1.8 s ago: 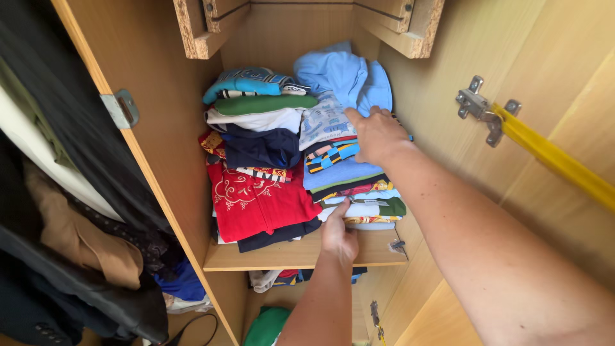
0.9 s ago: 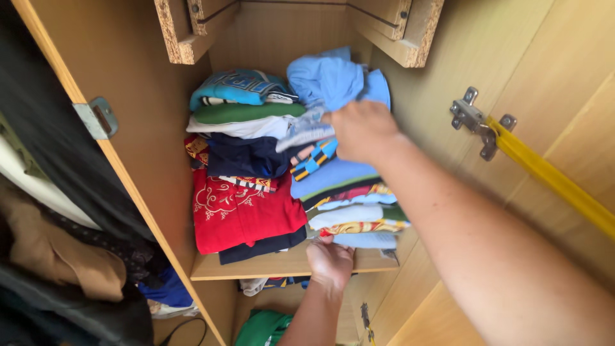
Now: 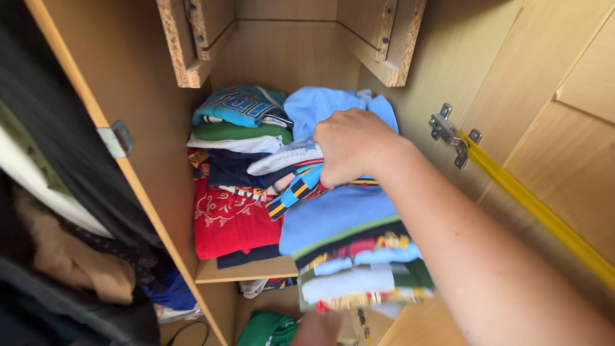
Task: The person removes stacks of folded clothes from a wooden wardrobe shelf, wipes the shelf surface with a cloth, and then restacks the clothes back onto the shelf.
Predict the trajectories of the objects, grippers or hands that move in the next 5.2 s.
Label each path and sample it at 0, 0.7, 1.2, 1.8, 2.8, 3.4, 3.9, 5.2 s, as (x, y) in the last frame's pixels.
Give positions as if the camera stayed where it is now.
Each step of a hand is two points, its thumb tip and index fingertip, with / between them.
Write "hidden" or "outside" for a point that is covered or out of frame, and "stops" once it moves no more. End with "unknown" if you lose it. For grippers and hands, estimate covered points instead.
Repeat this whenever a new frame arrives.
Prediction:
stack of folded clothes with light blue top: (346, 197) (356, 223) (339, 267) outside outside outside outside outside
stack of folded clothes with teal jersey and red shirt: (238, 175) (238, 175) (238, 175) (238, 175) (238, 175) (238, 175) (238, 175) (251, 163)
left hand: (314, 234)/(344, 218) (302, 255)/(332, 238) (279, 305)/(316, 279) outside outside outside outside (238, 129)/(210, 76)
right hand: (339, 181)/(337, 158) (320, 192)/(354, 134) (283, 262)/(336, 142) outside/(197, 263) outside outside outside (298, 193)/(314, 198)

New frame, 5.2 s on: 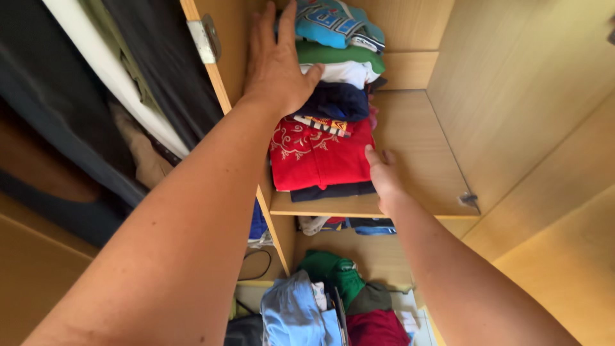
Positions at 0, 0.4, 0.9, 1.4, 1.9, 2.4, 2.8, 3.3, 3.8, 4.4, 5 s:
stack of folded clothes with teal jersey and red shirt: (325, 111) (325, 103) (328, 105) (328, 112) (314, 138) (331, 138) (329, 135) (368, 166) (432, 278) outside outside
left hand: (317, 70)/(290, 1) (336, 82)/(292, 25) (318, 84)/(307, 48) (310, 93)/(292, 71) (301, 137)/(305, 74) (332, 88)/(297, 48) (326, 96)/(292, 56) (345, 125)/(312, 83) (391, 221)/(348, 144) outside/(376, 311) outside/(372, 337)
right hand: (370, 145)/(383, 149) (360, 130)/(349, 142) (347, 139)/(344, 146) (358, 153)/(352, 152) (361, 155)/(351, 169) (364, 152)/(352, 163) (363, 156)/(352, 165) (400, 182)/(379, 186) (445, 261)/(415, 258) outside outside

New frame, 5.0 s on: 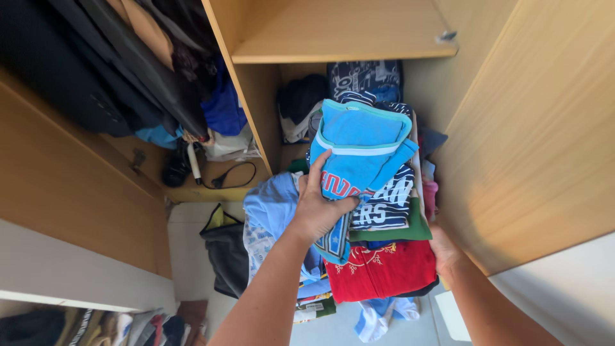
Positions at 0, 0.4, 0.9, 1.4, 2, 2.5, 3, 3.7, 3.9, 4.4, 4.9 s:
stack of folded clothes with teal jersey and red shirt: (377, 197) (380, 236) (352, 206) stops
grey and lime-green cleaning cloth: (225, 252) (225, 252) (225, 252) (225, 252) (233, 261) (243, 248) (187, 224) (202, 40) outside outside outside
left hand: (357, 204)/(326, 149) (388, 257)/(363, 211) (381, 234)/(357, 205) (246, 190)/(243, 190) (222, 248)/(212, 236) (250, 255)/(237, 249) (169, 210)/(167, 204) outside outside (262, 13)/outside outside
right hand: (411, 218)/(400, 215) (414, 242)/(400, 245) (400, 178)/(400, 177) (314, 162)/(310, 141) (211, 222)/(206, 218) (216, 219)/(210, 214) (202, 198)/(195, 192) (258, 20)/outside outside (305, 10)/outside outside

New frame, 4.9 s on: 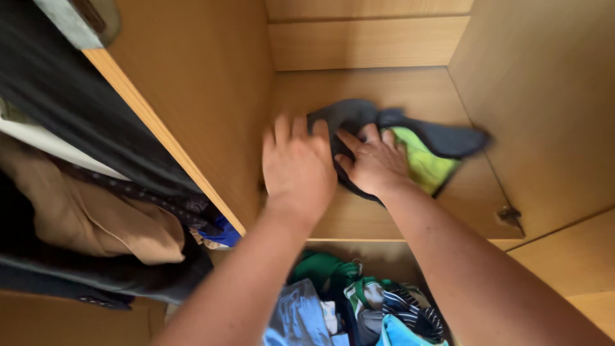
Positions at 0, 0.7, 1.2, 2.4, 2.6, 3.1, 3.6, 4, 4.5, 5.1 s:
grey and lime-green cleaning cloth: (394, 149) (440, 132) (432, 100) (401, 137) (415, 149) (412, 185) (365, 195) (322, 189) (315, 127) (433, 116)
left hand: (321, 159)/(314, 130) (329, 163)/(314, 140) (330, 154)/(311, 127) (306, 172)/(300, 148) (306, 173)/(300, 151) (298, 183)/(294, 168) (257, 171)/(262, 128) (220, 181)/(233, 122) (205, 184)/(236, 133) (291, 122)/(297, 47)
right hand: (336, 164)/(335, 141) (394, 130)/(413, 96) (399, 102)/(432, 73) (374, 149)/(391, 119) (384, 153)/(409, 127) (370, 194)/(390, 164) (346, 225)/(331, 191) (272, 232)/(264, 191) (265, 148)/(273, 118) (405, 128)/(419, 101)

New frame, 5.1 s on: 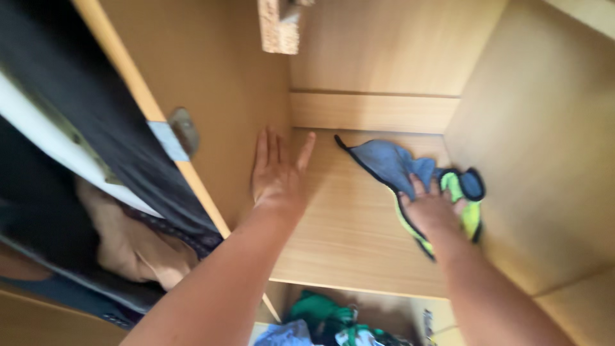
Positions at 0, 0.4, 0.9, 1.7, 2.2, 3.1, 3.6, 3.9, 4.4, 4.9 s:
grey and lime-green cleaning cloth: (423, 187) (367, 225) (394, 209) (457, 179) (448, 107) (314, 133) (389, 137) (410, 144) (424, 175) (401, 231)
left hand: (300, 188)/(310, 131) (353, 226)/(355, 194) (343, 215)/(340, 195) (334, 212)/(332, 192) (333, 213)/(330, 193) (332, 219)/(329, 194) (321, 198)/(314, 176) (318, 181)/(314, 164) (314, 191)/(314, 178) (311, 216)/(313, 195)
right hand: (399, 194)/(412, 171) (339, 255)/(344, 222) (388, 225)/(389, 200) (461, 202)/(459, 186) (451, 86)/(473, 80) (300, 159)/(304, 145) (362, 155)/(392, 139) (387, 153)/(424, 136) (409, 193)/(427, 172) (379, 224)/(403, 237)

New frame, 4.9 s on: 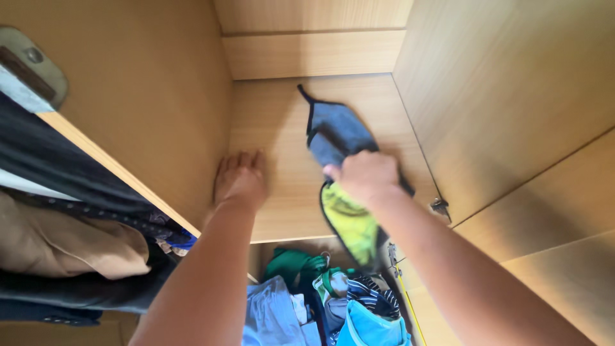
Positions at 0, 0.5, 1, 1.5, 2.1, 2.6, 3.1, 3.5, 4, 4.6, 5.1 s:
grey and lime-green cleaning cloth: (351, 173) (335, 170) (350, 161) (339, 195) (296, 120) (308, 144) (281, 110) (273, 110) (271, 171) (273, 199) (357, 181)
left hand: (259, 174)/(259, 151) (254, 176)/(255, 151) (256, 172)/(256, 152) (323, 172)/(294, 135) (246, 95)/(250, 84) (331, 165)/(325, 139) (306, 126)/(287, 99) (292, 123)/(265, 102) (289, 185)/(259, 158) (300, 208)/(271, 179) (388, 203)/(377, 170)
right hand: (328, 169)/(354, 179) (320, 179)/(320, 172) (333, 167)/(318, 144) (335, 172)/(330, 160) (357, 74)/(365, 75) (366, 151)/(362, 142) (351, 153)/(361, 141) (346, 153)/(358, 138) (350, 178)/(358, 153) (368, 185)/(360, 169) (418, 138)/(407, 121)

